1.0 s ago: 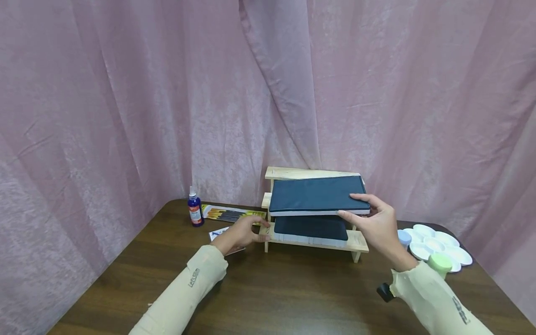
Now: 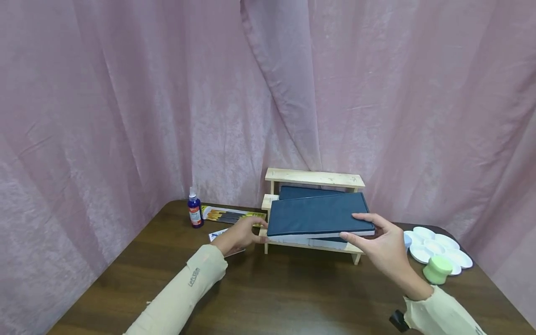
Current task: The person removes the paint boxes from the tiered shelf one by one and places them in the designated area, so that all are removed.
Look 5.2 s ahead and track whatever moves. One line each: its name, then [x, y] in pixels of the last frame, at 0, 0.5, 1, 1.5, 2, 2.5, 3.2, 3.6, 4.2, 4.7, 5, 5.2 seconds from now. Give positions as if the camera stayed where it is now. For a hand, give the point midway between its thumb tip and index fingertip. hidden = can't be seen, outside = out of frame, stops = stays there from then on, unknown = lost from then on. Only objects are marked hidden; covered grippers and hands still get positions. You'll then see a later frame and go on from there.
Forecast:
wide dark teal paint box: [320, 215] [322, 223] [321, 234] [320, 248] [320, 263] [314, 267] [310, 266] [309, 268] [305, 271] [305, 276] stops
right hand: [344, 224] [346, 232] [346, 242] [345, 255] [343, 267] [335, 271] [330, 270] [329, 273] [329, 273] [329, 278] stops

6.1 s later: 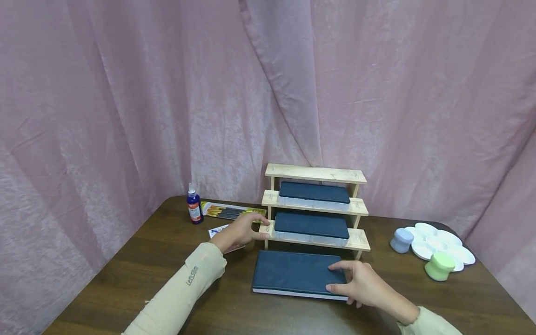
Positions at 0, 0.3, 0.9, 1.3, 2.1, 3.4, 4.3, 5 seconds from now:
right hand: [322, 277] [321, 275] [320, 274] [320, 274] [326, 272] [340, 233] [345, 214] [337, 200]

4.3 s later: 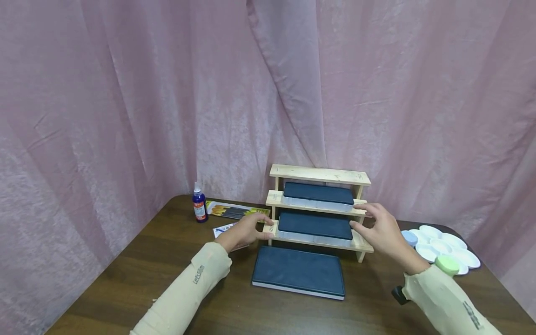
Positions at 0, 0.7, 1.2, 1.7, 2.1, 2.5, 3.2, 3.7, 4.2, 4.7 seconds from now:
right hand: [349, 215] [341, 201] [336, 198] [333, 198] [331, 198] [331, 200] [331, 201] [332, 202] [335, 202] [340, 204]

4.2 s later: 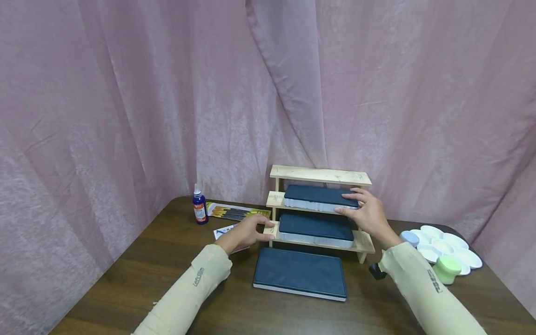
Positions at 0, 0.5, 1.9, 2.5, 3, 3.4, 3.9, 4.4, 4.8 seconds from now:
narrow dark teal paint box: [321, 198] [325, 200] [347, 209] [357, 214] [369, 219] [377, 225] [385, 231] [394, 238] [397, 243]
right hand: [336, 202] [341, 205] [366, 216] [376, 220] [389, 225] [399, 230] [407, 235] [417, 244] [419, 248]

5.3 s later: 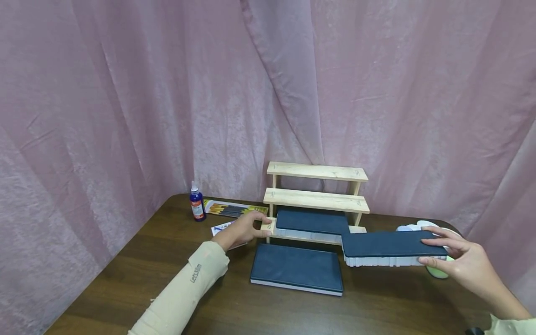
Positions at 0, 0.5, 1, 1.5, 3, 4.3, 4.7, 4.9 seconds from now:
narrow dark teal paint box: [394, 247] [394, 255] [393, 259] [394, 262] [389, 272] stops
right hand: [417, 249] [415, 256] [415, 259] [414, 263] [411, 273] [407, 276] stops

